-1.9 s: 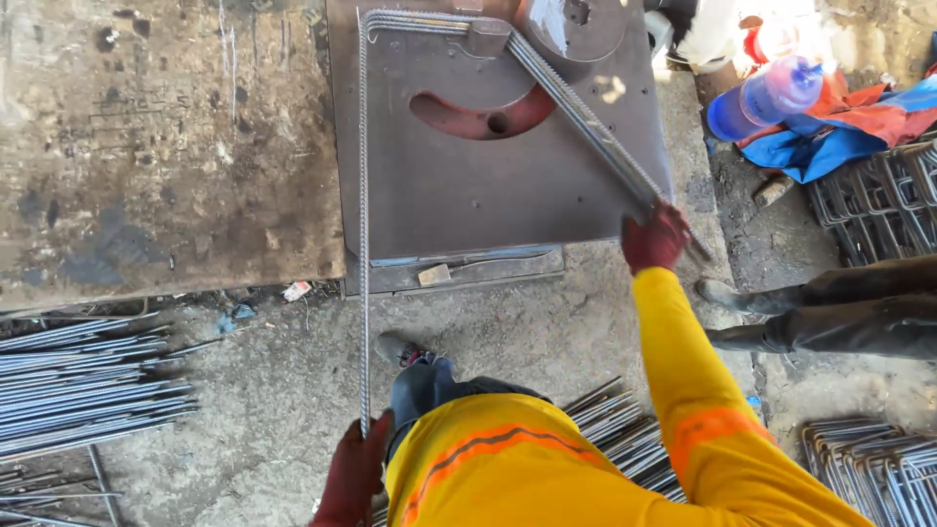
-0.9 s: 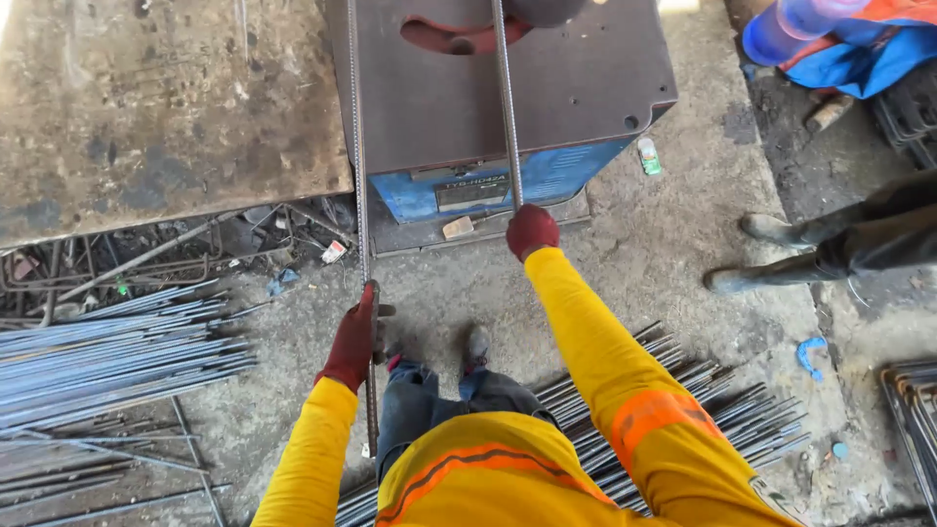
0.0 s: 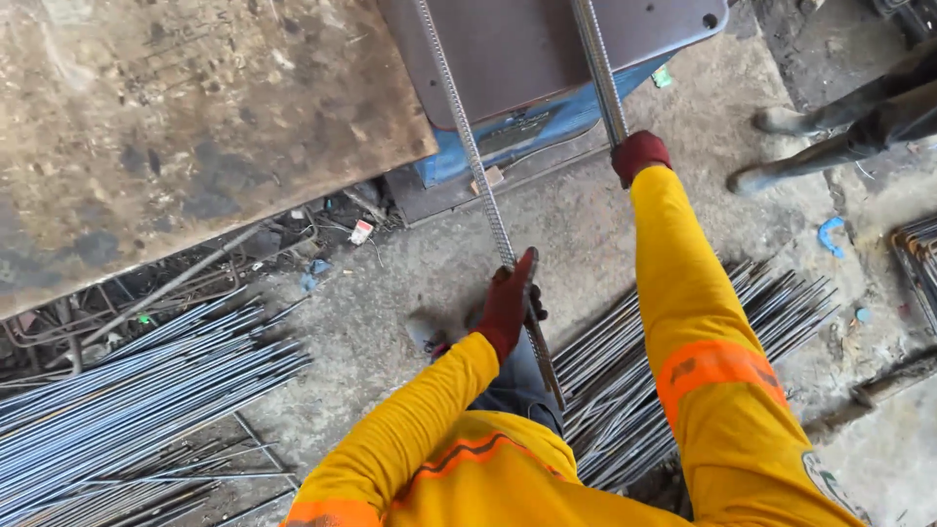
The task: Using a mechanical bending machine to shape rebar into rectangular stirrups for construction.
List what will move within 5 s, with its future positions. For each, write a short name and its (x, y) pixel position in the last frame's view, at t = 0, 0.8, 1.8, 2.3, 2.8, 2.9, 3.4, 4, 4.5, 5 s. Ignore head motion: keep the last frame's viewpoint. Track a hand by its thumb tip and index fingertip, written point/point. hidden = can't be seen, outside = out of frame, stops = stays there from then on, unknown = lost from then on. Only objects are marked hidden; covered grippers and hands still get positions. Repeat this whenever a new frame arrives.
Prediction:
bundle of bent rebar rods: (539, 132) (527, 81) outside outside outside outside outside outside outside outside
left hand: (536, 251)/(531, 280) (493, 140)/(479, 135) outside outside outside outside outside outside outside/(415, 10) outside
right hand: (621, 157)/(629, 163) (625, 147)/(632, 157) (617, 161)/(622, 158) (683, 49)/(691, 54) outside outside outside outside outside outside

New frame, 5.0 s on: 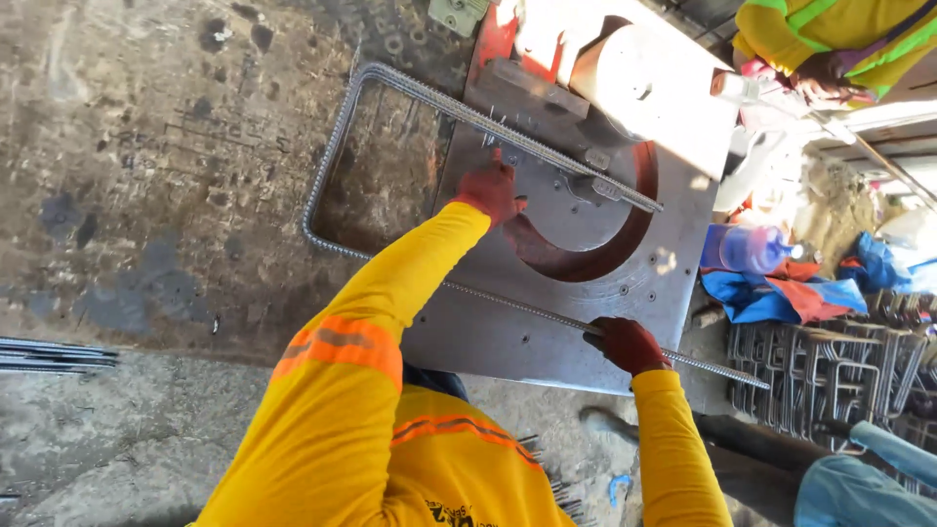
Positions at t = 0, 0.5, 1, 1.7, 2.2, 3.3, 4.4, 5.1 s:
bundle of bent rebar rods: (490, 217) (490, 208) (487, 219) (477, 200) (523, 215) (539, 225) (541, 231) (530, 239)
left hand: (527, 206)/(506, 178) (527, 199)/(508, 166) (510, 46)/(502, 3) (447, 51)/outside (369, 91)/(346, 91) (502, 229)/(478, 184) (548, 311)/(526, 301) (539, 316)/(515, 293)
right hand: (591, 327)/(592, 325) (587, 331)/(586, 324) (565, 325)/(573, 319) (578, 313)/(586, 309) (607, 324)/(609, 313) (616, 327)/(617, 319) (700, 359)/(694, 345) (683, 363)/(676, 356)

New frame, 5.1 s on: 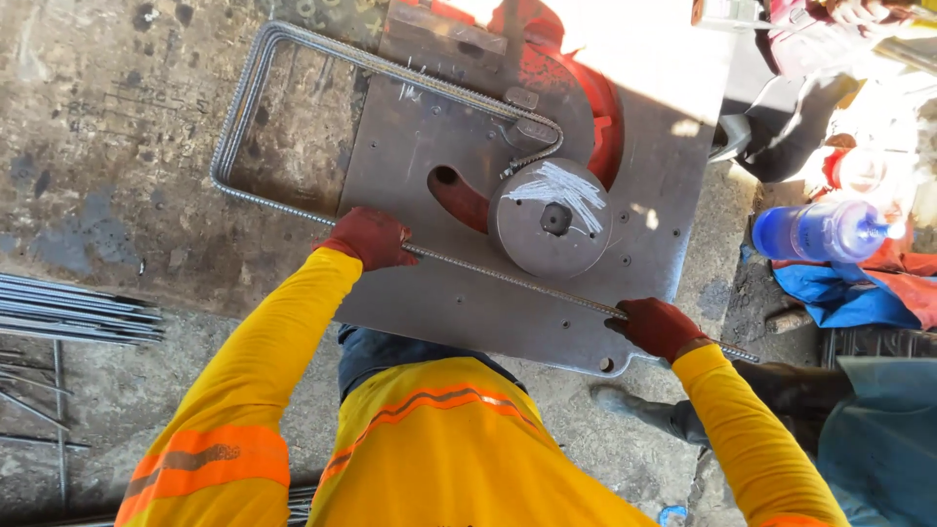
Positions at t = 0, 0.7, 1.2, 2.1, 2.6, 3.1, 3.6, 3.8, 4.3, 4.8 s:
bundle of bent rebar rods: (410, 176) (409, 169) (407, 194) (369, 200) (361, 206) (353, 210) (370, 227) (370, 200) (389, 156) (425, 164)
left hand: (420, 258)/(403, 237) (428, 263)/(410, 243) (400, 294)/(371, 272) (437, 83)/(424, 58) (441, 101)/(415, 73) (342, 69)/(369, 78) (393, 89)/(377, 73) (344, 67)/(329, 10) (189, 142)/(187, 155) (251, 187)/(265, 174)
right hand: (620, 324)/(615, 317) (639, 309)/(654, 308) (629, 379)/(643, 374) (539, 424)/(535, 427) (531, 427)/(535, 435) (514, 449)/(517, 428) (549, 453)/(549, 422) (552, 441)/(549, 408) (643, 195)/(653, 160) (653, 164)/(672, 152)

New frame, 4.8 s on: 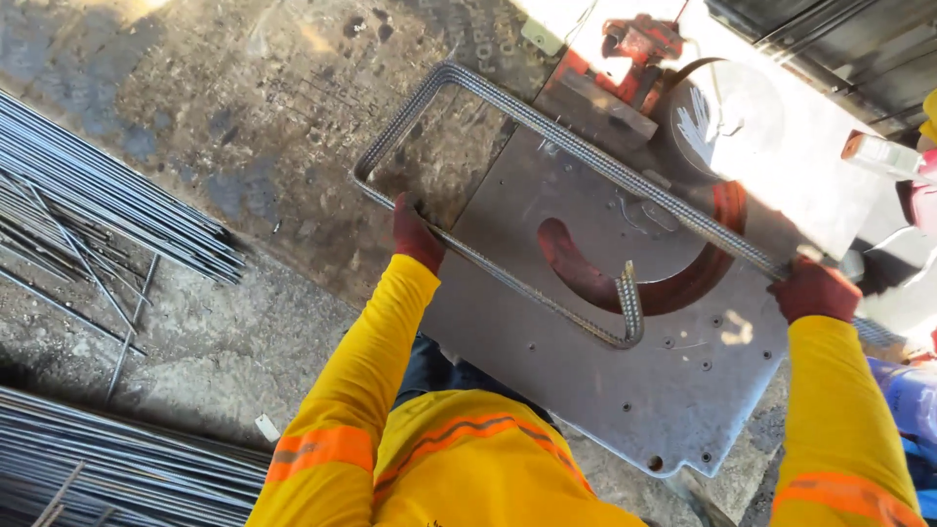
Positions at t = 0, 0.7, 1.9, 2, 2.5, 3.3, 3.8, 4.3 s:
bundle of bent rebar rods: (556, 220) (559, 209) (469, 171) (470, 172) (482, 175) (500, 163) (495, 172) (509, 175)
left hand: (411, 195)/(426, 188) (412, 221)/(425, 219) (385, 94)/(395, 104) (383, 93)/(392, 103) (391, 89)/(399, 108) (407, 103)/(400, 84) (405, 103)/(412, 84) (400, 98)/(410, 74)
right hand: (772, 287)/(795, 281) (649, 329)/(600, 313) (542, 262)/(543, 261) (542, 265)/(544, 266) (556, 275)/(554, 282) (558, 267)/(536, 271) (558, 263)/(546, 268) (581, 295)/(574, 297)

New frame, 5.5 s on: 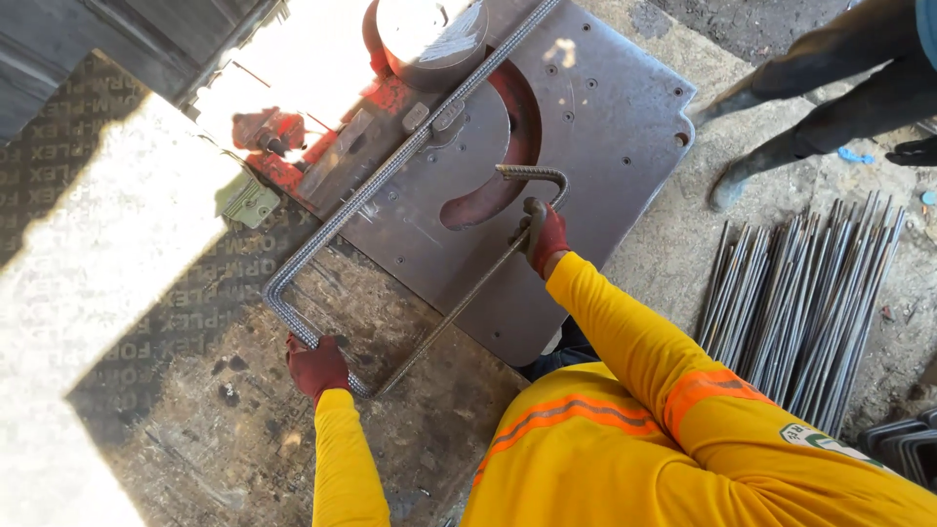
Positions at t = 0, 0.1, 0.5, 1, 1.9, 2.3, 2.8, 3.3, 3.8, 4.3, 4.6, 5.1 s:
bundle of bent rebar rods: (425, 220) (425, 221) (436, 222) (464, 215) (457, 234) (466, 226) (445, 218) (471, 218) (488, 217) (511, 220) (510, 228) (517, 246)
left hand: (322, 337)/(290, 341) (322, 336)/(289, 341) (334, 330)/(294, 338) (535, 260)/(521, 255) (532, 267)/(513, 256) (502, 251)/(471, 233) (389, 194)/(369, 180) (405, 179)/(384, 169) (372, 216)/(373, 194) (455, 269)/(453, 273) (451, 269)/(450, 280) (455, 275)/(462, 282)
right hand: (527, 202)/(525, 207) (528, 202)/(526, 206) (534, 199)/(529, 205) (552, 183)/(542, 204) (630, 245)/(625, 234) (619, 226)/(630, 207) (502, 248)/(492, 252) (542, 244)/(516, 256) (548, 215)/(540, 209) (526, 149)/(525, 147) (519, 149)/(520, 143) (651, 295)/(628, 307)

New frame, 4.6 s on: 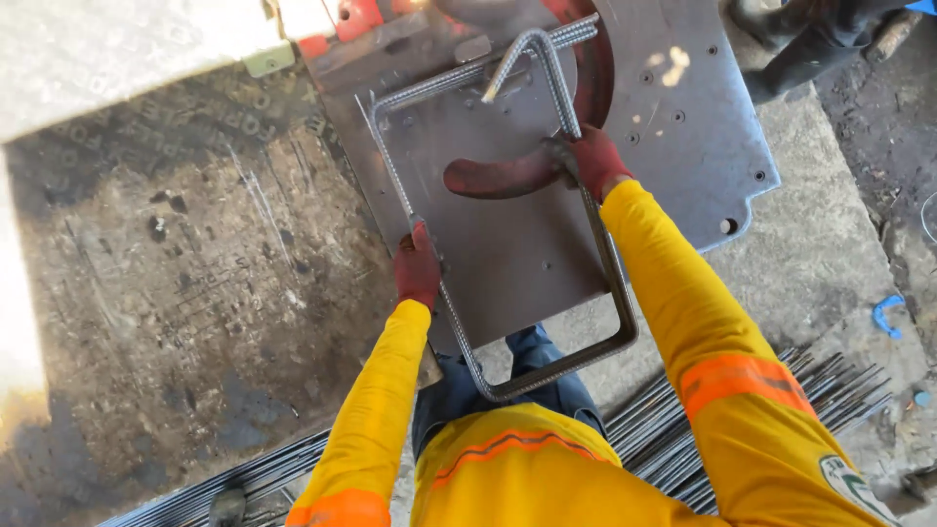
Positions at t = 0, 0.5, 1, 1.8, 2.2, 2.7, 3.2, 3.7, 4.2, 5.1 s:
bundle of bent rebar rods: (501, 220) (494, 242) (483, 260) (476, 256) (473, 251) (469, 239) (470, 247) (468, 282) (465, 319) (506, 267)
left hand: (421, 226)/(418, 235) (417, 237)/(425, 245) (401, 244)/(413, 249) (406, 229)/(413, 225) (371, 211)/(375, 190) (279, 90)/(243, 54) (306, 145)/(273, 121) (426, 365)/(433, 391) (420, 411)/(403, 426) (459, 346)/(453, 360)
right hand: (553, 144)/(559, 138) (591, 362)/(567, 357) (549, 372)/(541, 377) (522, 381)/(515, 388) (518, 380)/(509, 394) (513, 367)/(509, 391) (524, 374)/(513, 385) (532, 395)/(522, 407) (533, 403)/(524, 419) (682, 390)/(631, 362)

